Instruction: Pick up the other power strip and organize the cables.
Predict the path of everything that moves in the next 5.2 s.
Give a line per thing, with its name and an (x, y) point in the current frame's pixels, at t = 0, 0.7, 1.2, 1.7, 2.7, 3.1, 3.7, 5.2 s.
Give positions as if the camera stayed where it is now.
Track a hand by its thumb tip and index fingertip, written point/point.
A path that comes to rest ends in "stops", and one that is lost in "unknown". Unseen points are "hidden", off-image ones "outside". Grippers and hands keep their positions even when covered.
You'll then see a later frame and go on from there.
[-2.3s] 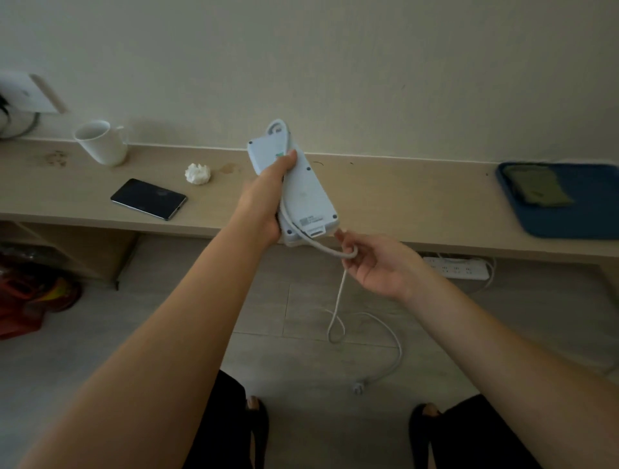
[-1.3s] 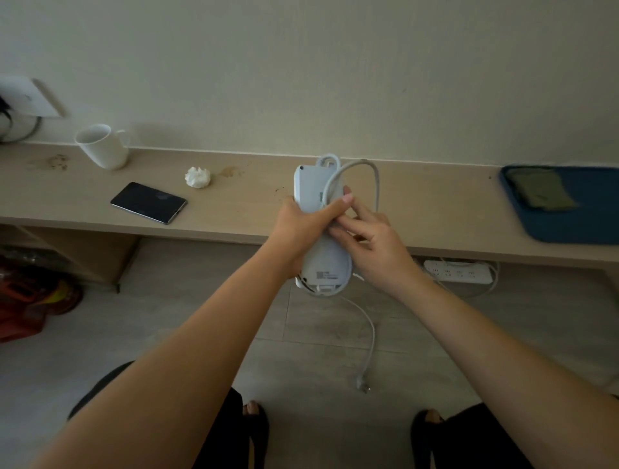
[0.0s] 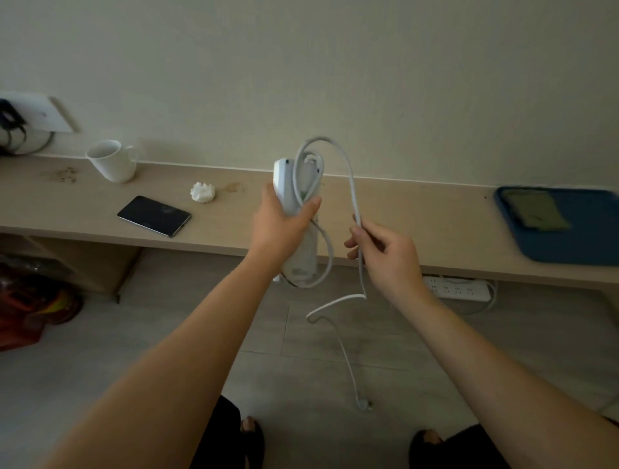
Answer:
white power strip with cord: (297, 220) (317, 231) (296, 198) (289, 225) (326, 243) (318, 224) (309, 249) (350, 242)
left hand: (317, 197)/(289, 192) (357, 216)/(326, 214) (310, 182)/(293, 175) (314, 208)/(300, 203) (346, 221)/(348, 231) (325, 206)/(338, 214) (335, 242)/(303, 219) (378, 233)/(370, 208)
right hand: (357, 228)/(348, 220) (332, 245)/(327, 236) (363, 249)/(354, 302) (344, 231)/(340, 207) (366, 215)/(350, 211) (384, 227)/(386, 207) (363, 219)/(354, 217) (346, 209)/(351, 193)

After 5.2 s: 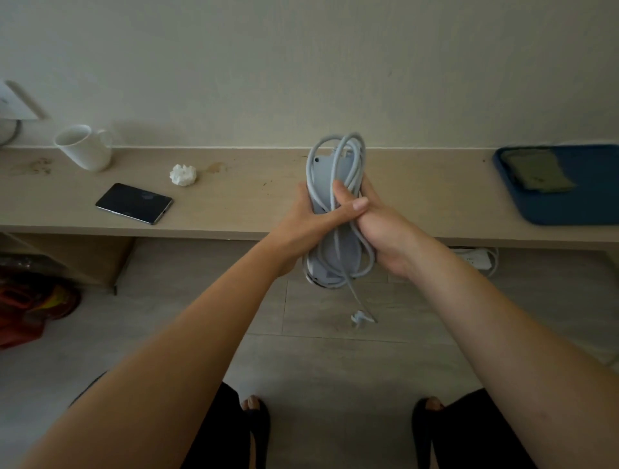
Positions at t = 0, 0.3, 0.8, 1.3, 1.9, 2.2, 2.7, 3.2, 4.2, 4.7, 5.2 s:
white power strip with cord: (335, 217) (328, 220) (273, 181) (264, 192) (317, 208) (303, 215) (312, 226) (316, 241) (358, 278) (372, 246) (376, 231)
left hand: (363, 205)/(353, 177) (358, 214)/(356, 194) (292, 173)/(273, 164) (280, 179)/(280, 186) (337, 163)/(340, 186) (331, 192)/(324, 192) (335, 213)/(325, 192) (342, 246)/(337, 205) (377, 283)/(354, 219) (381, 301)/(350, 210) (359, 275)/(358, 212)
right hand: (327, 180)/(334, 163) (374, 158)/(315, 173) (349, 207)/(362, 259) (365, 175)/(349, 191) (349, 196)/(337, 201) (321, 219)/(317, 196) (368, 178)/(349, 185) (372, 182)/(350, 184) (338, 233)/(342, 243) (365, 203)/(376, 221) (378, 196)/(389, 215)

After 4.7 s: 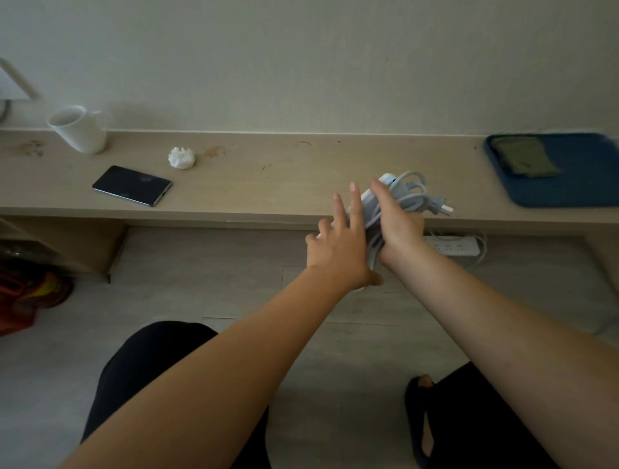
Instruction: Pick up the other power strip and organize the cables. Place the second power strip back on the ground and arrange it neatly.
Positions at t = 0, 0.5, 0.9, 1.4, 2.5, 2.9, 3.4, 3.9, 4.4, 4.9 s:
white power strip with cord: (372, 222) (376, 209) (374, 230) (384, 230) (403, 289) (401, 286) (394, 289) (388, 282) (396, 275) (367, 252)
left hand: (380, 275)/(351, 187) (359, 251)/(358, 190) (360, 274)/(360, 214) (383, 247)/(391, 225) (388, 274)/(390, 270) (383, 287)/(391, 287) (407, 291)/(401, 296) (393, 283)/(400, 289) (402, 277)/(397, 279) (370, 253)/(372, 240)
right hand: (366, 180)/(375, 199) (378, 174)/(388, 194) (375, 196)/(387, 215) (393, 195)/(389, 216) (421, 257)/(414, 258) (423, 255)/(417, 261) (412, 257)/(405, 263) (400, 250)/(393, 256) (410, 252)/(408, 256) (390, 245)/(391, 245)

